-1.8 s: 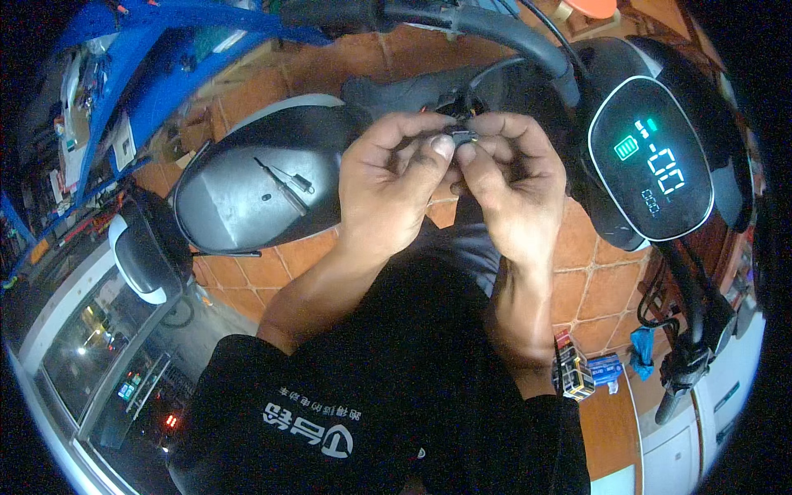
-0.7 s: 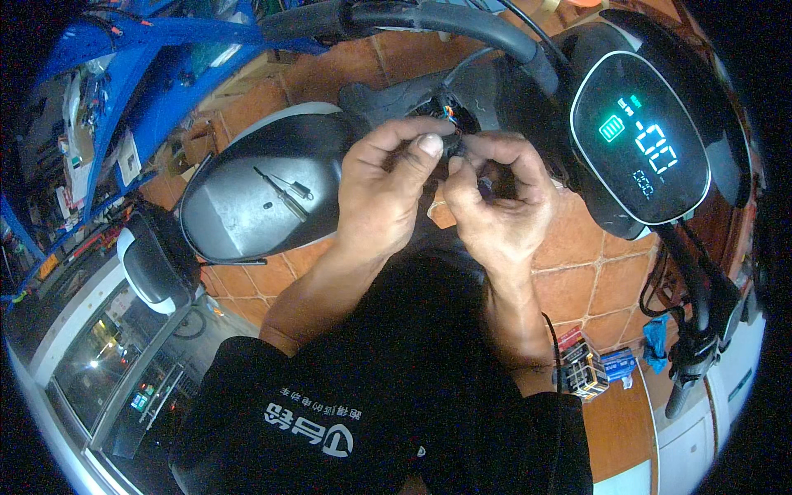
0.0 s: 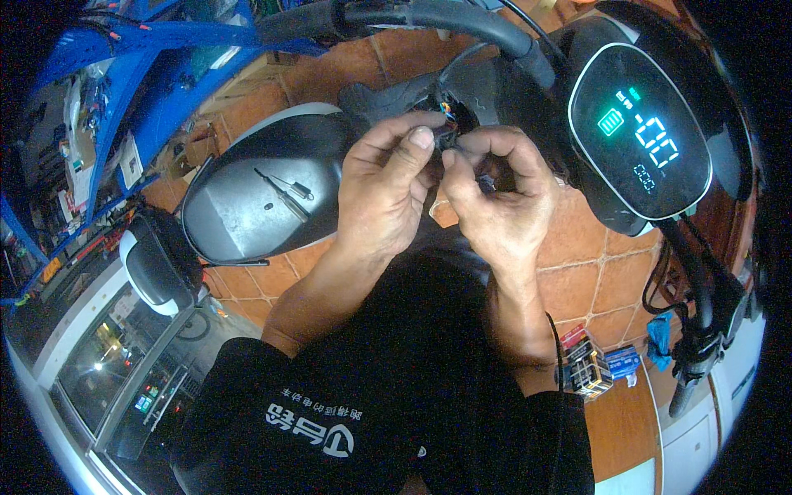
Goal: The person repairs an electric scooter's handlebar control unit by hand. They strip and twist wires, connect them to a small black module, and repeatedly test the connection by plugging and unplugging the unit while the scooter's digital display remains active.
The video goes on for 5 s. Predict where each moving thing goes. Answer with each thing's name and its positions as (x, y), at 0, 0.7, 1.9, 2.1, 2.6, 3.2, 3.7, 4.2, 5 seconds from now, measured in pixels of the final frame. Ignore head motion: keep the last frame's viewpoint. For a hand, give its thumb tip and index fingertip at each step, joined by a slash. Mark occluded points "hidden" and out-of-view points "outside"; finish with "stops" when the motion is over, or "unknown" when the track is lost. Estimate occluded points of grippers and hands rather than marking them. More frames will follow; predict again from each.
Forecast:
left hand: (417, 134)/(434, 118) (418, 133)/(429, 116) (425, 134)/(434, 111) (420, 137)/(431, 112) (428, 144)/(434, 117) (421, 142)/(430, 115) (423, 145)/(427, 121) (424, 150)/(427, 119) (422, 137)/(421, 109)
right hand: (454, 155)/(464, 149) (457, 148)/(468, 142) (448, 153)/(462, 138) (447, 150)/(464, 135) (451, 157)/(464, 139) (455, 155)/(464, 148) (453, 148)/(465, 149) (448, 146)/(453, 134) (448, 143)/(452, 119)

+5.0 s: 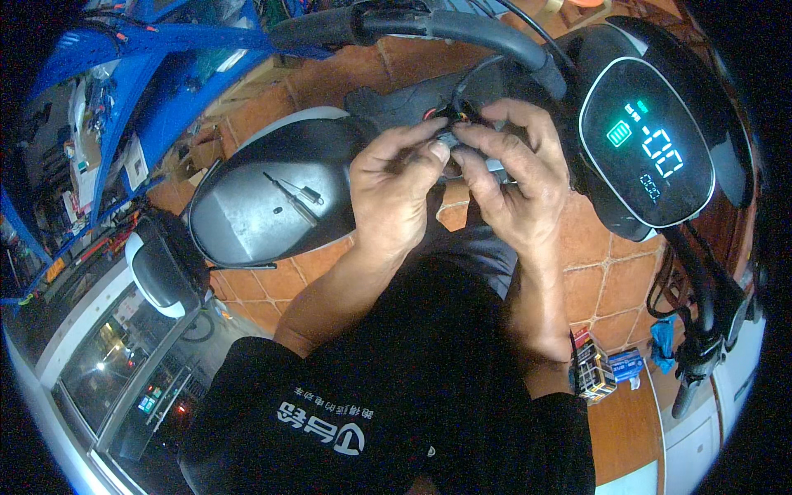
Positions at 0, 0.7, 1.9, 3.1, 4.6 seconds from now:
small black switch module: (447, 140) (454, 141) (478, 140) (475, 138) (481, 143)
black control housing with coloured wires: (459, 115) (462, 114) (463, 134) stops
left hand: (438, 146)/(437, 119) (443, 145)/(451, 129) (464, 160)/(463, 139) (463, 164)/(455, 137) (470, 160)/(471, 137)
right hand: (463, 152)/(468, 130) (462, 160)/(469, 132) (480, 147)/(476, 127) (476, 146)/(476, 121) (480, 144)/(482, 139)

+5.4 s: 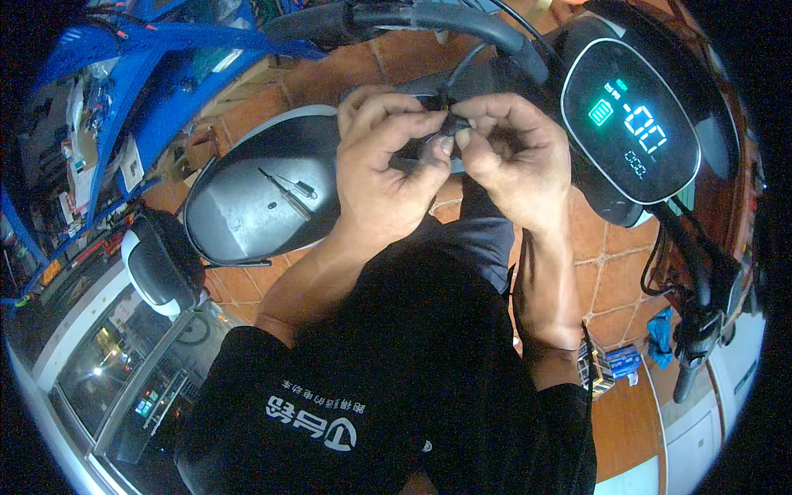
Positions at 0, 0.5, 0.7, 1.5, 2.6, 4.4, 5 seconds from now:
small black switch module: (455, 126) (459, 140) (460, 139) (438, 148) (416, 134) (437, 152) (417, 141)
left hand: (448, 146)/(439, 121) (456, 161)/(447, 138) (456, 160)/(449, 139) (431, 157)/(431, 136) (414, 139)/(408, 122) (432, 157)/(430, 141) (414, 145)/(409, 135)
right hand: (461, 134)/(459, 119) (463, 140)/(471, 140) (463, 138)/(471, 134) (457, 154)/(456, 137) (440, 167)/(438, 154) (440, 160)/(451, 157) (457, 146)/(449, 125)

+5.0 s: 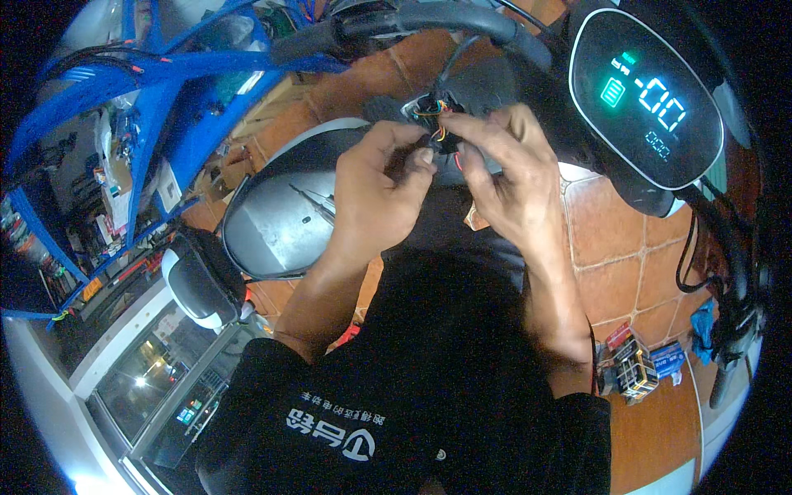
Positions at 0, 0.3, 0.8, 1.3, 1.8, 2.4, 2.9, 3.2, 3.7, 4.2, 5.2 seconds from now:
small black switch module: (431, 146) (427, 143) (424, 144) (421, 144) (412, 132) (414, 133) (414, 133) (419, 133) (439, 145) (448, 145) (448, 145)
left hand: (428, 150)/(422, 140) (422, 155)/(415, 136) (416, 149)/(399, 124) (419, 143)/(390, 123) (409, 143)/(403, 116) (395, 122)/(405, 117) (394, 118)/(406, 116) (400, 120)/(405, 123) (418, 130)/(420, 135) (433, 136)/(434, 133) (433, 140)/(436, 136)
right hand: (469, 146)/(456, 126) (462, 140)/(440, 118) (452, 130)/(444, 118) (440, 134)/(437, 122) (447, 133)/(446, 121) (442, 132)/(440, 118) (443, 131)/(441, 110) (444, 148)/(443, 116) (458, 163)/(458, 138) (452, 154)/(455, 141) (451, 156)/(458, 138)

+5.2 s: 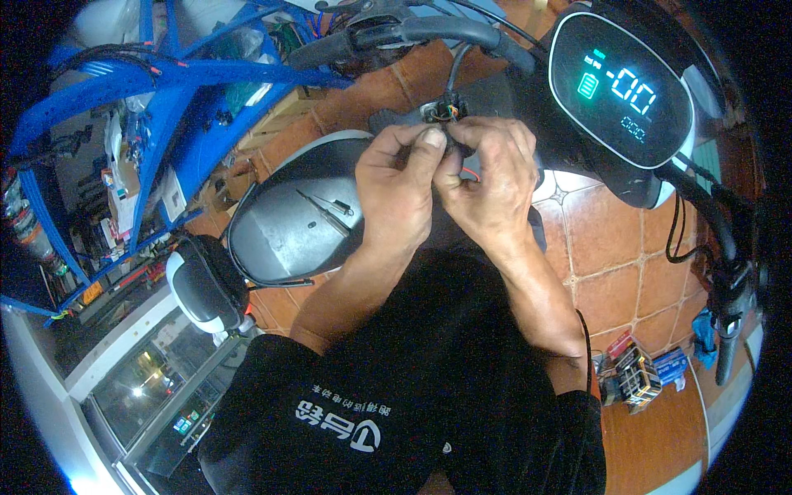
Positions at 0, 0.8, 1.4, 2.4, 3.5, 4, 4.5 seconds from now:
small black switch module: (447, 139) (432, 140) (421, 133) (429, 139) (433, 143) (445, 141) (448, 140)
left hand: (433, 134)/(436, 132) (417, 134)/(422, 129) (409, 134)/(411, 121) (425, 156)/(417, 130) (414, 142)/(421, 130) (431, 144)/(433, 133) (434, 141)/(434, 130)
right hand: (449, 149)/(455, 131) (459, 137)/(450, 117) (463, 130)/(462, 113) (441, 121)/(433, 136) (440, 157)/(448, 140) (455, 153)/(457, 143) (452, 149)/(464, 145)

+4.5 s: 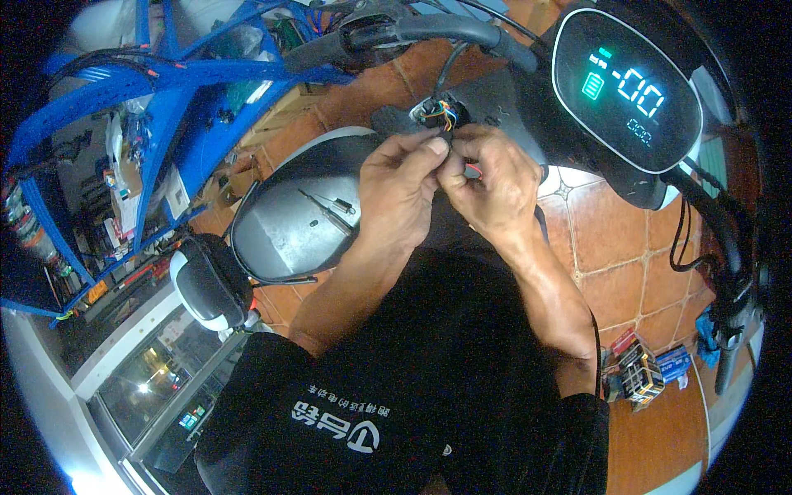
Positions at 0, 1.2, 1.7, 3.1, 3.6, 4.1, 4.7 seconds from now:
small black switch module: (447, 144) (435, 147) (430, 143) (382, 135) (381, 135) (384, 138) (344, 155)
black control housing with coloured wires: (444, 115) (429, 109) (425, 110) (420, 124) (420, 119) (415, 102) (415, 102)
left hand: (432, 145)/(433, 133) (416, 143)/(426, 133) (409, 141)/(425, 128) (364, 148)/(373, 109) (361, 148)/(375, 116) (369, 148)/(380, 118) (327, 172)/(340, 134)
right hand: (451, 152)/(463, 149) (457, 142)/(440, 127) (448, 134)/(443, 122) (449, 124)/(441, 111) (449, 124)/(441, 110) (425, 162)/(423, 144) (408, 178)/(413, 159)

